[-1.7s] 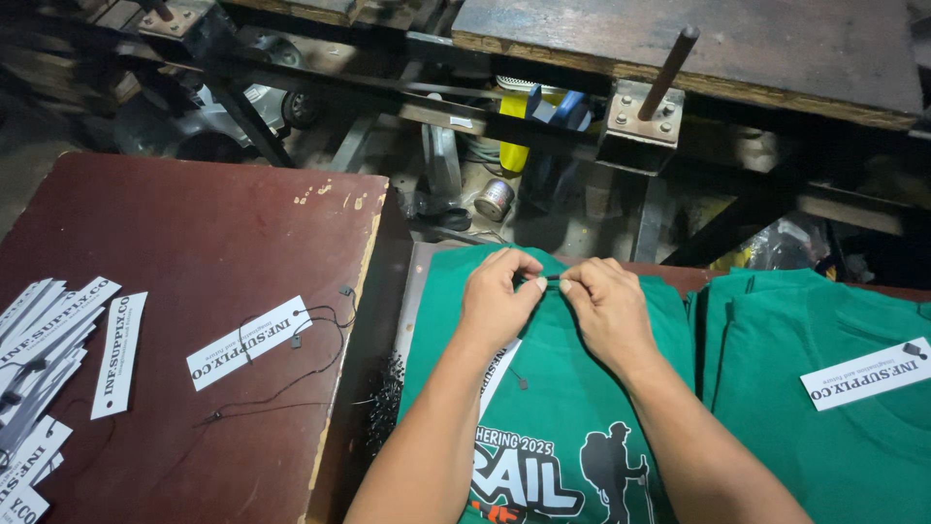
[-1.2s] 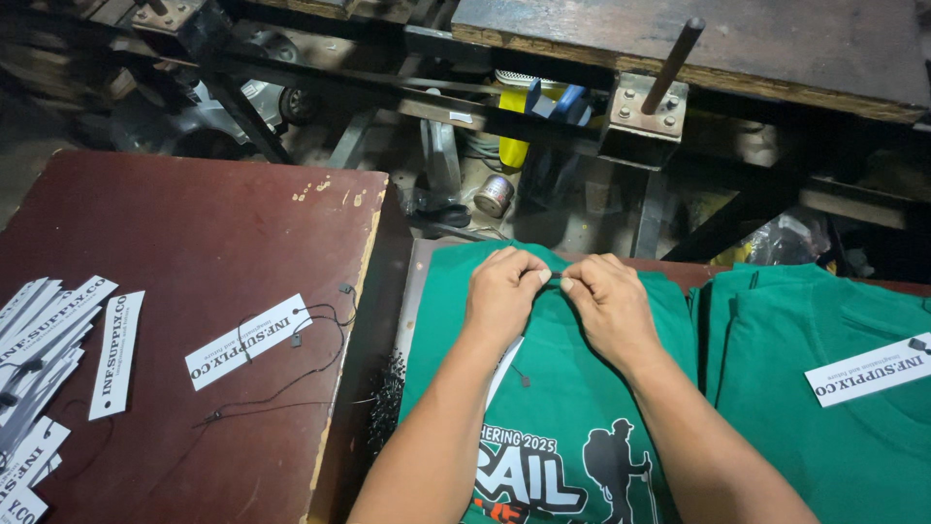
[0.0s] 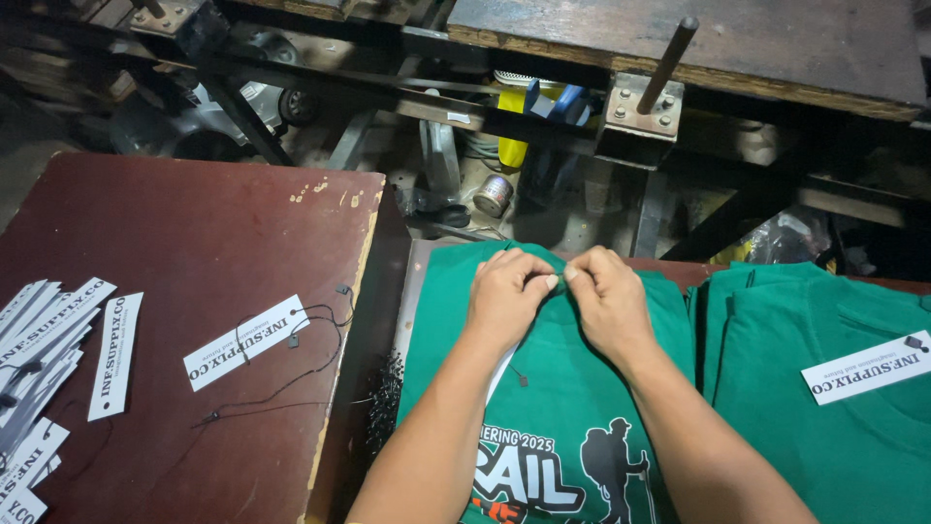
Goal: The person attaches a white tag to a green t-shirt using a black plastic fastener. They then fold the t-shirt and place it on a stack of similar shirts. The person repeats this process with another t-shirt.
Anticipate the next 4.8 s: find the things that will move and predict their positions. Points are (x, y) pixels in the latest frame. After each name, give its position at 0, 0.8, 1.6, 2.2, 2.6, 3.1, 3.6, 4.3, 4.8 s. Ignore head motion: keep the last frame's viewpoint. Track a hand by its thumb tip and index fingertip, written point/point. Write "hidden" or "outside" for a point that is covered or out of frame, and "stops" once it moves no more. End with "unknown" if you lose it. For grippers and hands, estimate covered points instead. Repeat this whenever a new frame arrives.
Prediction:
green printed t-shirt: (548, 399) (544, 399) (550, 379) (548, 380) (539, 399) (540, 404) (544, 396) stops
white hang tag with black string: (499, 374) (486, 385) (515, 347) stops
left hand: (553, 278)/(551, 275) (513, 242)/(534, 246) (542, 258)/(552, 260) (563, 247)/(562, 254) (592, 302)/(579, 274) (560, 396)/(532, 339) outside/(603, 453) (581, 521)/(601, 497) (582, 508)/(611, 481)
right hand: (569, 269)/(569, 274) (582, 262)/(574, 268) (666, 259)/(667, 261) (736, 287)/(739, 292) (761, 305)/(769, 308) (611, 328)/(622, 279) (596, 368)/(608, 316) (602, 398)/(620, 345) (603, 414)/(616, 353)

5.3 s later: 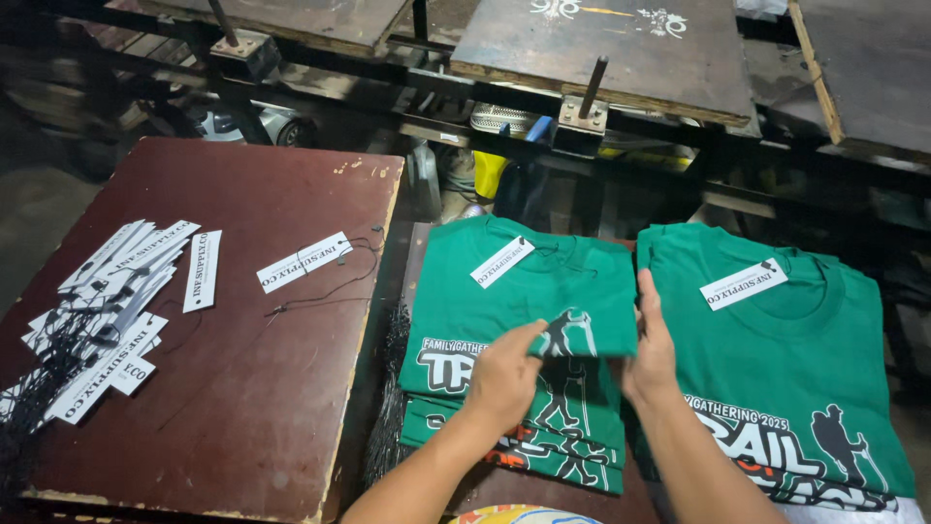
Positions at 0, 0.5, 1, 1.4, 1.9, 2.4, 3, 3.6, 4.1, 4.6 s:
green printed t-shirt: (524, 306) (525, 303) (526, 306) (554, 290) (756, 263) (788, 347) (808, 353) (797, 348) (750, 321) (668, 300)
white hang tag with black string: (502, 262) (501, 258) (503, 258) (511, 239) (655, 208) (747, 290) (758, 295) stops
left hand: (533, 355)/(547, 327) (539, 383)/(562, 356) (503, 392)/(527, 345) (457, 379)/(487, 330) (595, 314)/(616, 288) (711, 436)/(749, 405) (766, 411)/(742, 332) (768, 299)/(741, 250) (622, 283)/(603, 239) (402, 217)/(386, 202)
right hand: (651, 301)/(645, 276) (608, 283)/(622, 244) (606, 279)/(617, 246) (622, 254)/(640, 207) (803, 213)/(833, 149) (874, 343)/(885, 302) (890, 358)/(873, 326) (785, 287)/(797, 259) (781, 244)/(798, 216) (485, 230)/(473, 199)

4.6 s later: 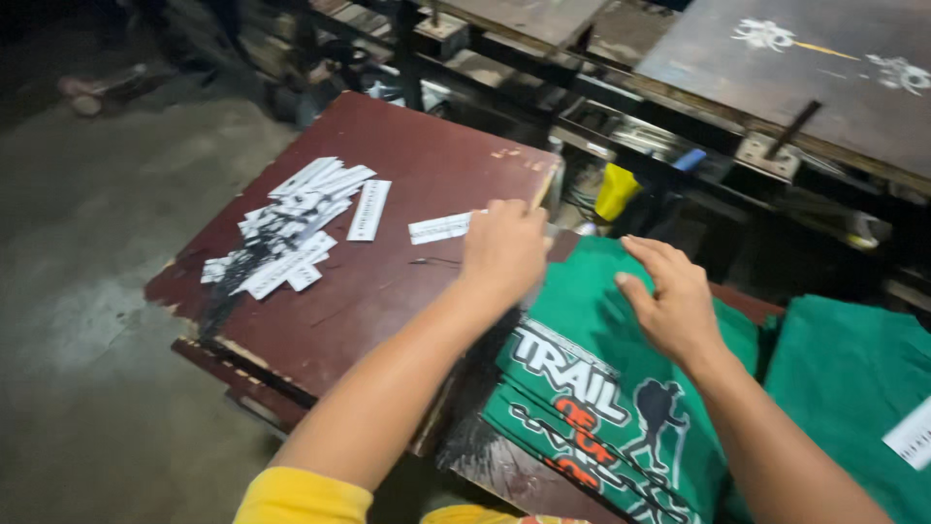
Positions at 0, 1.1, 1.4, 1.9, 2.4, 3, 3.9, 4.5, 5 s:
white hang tag with black string: (445, 227) (483, 224) (507, 184) (607, 216) (652, 296) (627, 344) (606, 348) (612, 332) (606, 337)
left hand: (548, 242)/(538, 224) (475, 237)/(469, 215) (473, 216)/(439, 167) (507, 278)/(516, 250) (518, 227)/(527, 207) (622, 345)/(627, 337) (593, 333)/(603, 322) (598, 330)/(615, 314) (596, 350)/(593, 339)
right hand: (622, 278)/(621, 245) (502, 232)/(496, 228) (533, 204)/(533, 198) (636, 239)/(637, 231) (684, 314)/(685, 316) (674, 365)/(669, 357) (682, 385)/(673, 369) (702, 419)/(702, 400) (667, 379)/(671, 364)

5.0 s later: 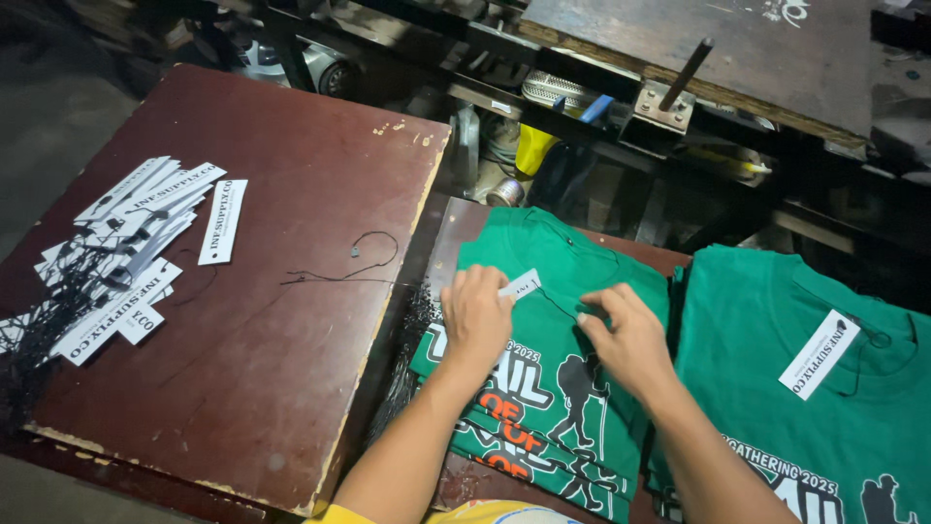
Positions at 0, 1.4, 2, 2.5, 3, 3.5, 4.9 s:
white hang tag with black string: (515, 288) (533, 283) (484, 308) (536, 300) stops
left hand: (509, 301)/(503, 291) (539, 261)/(536, 252) (560, 274)/(560, 271) (530, 241)/(527, 246) (530, 268)/(525, 270) (550, 240)/(549, 244) (560, 247)/(554, 251)
right hand: (581, 317)/(584, 302) (538, 286)/(540, 279) (571, 263)/(582, 275) (591, 256)/(591, 240) (566, 283)/(573, 253) (573, 253)/(575, 242) (574, 244)/(578, 247)

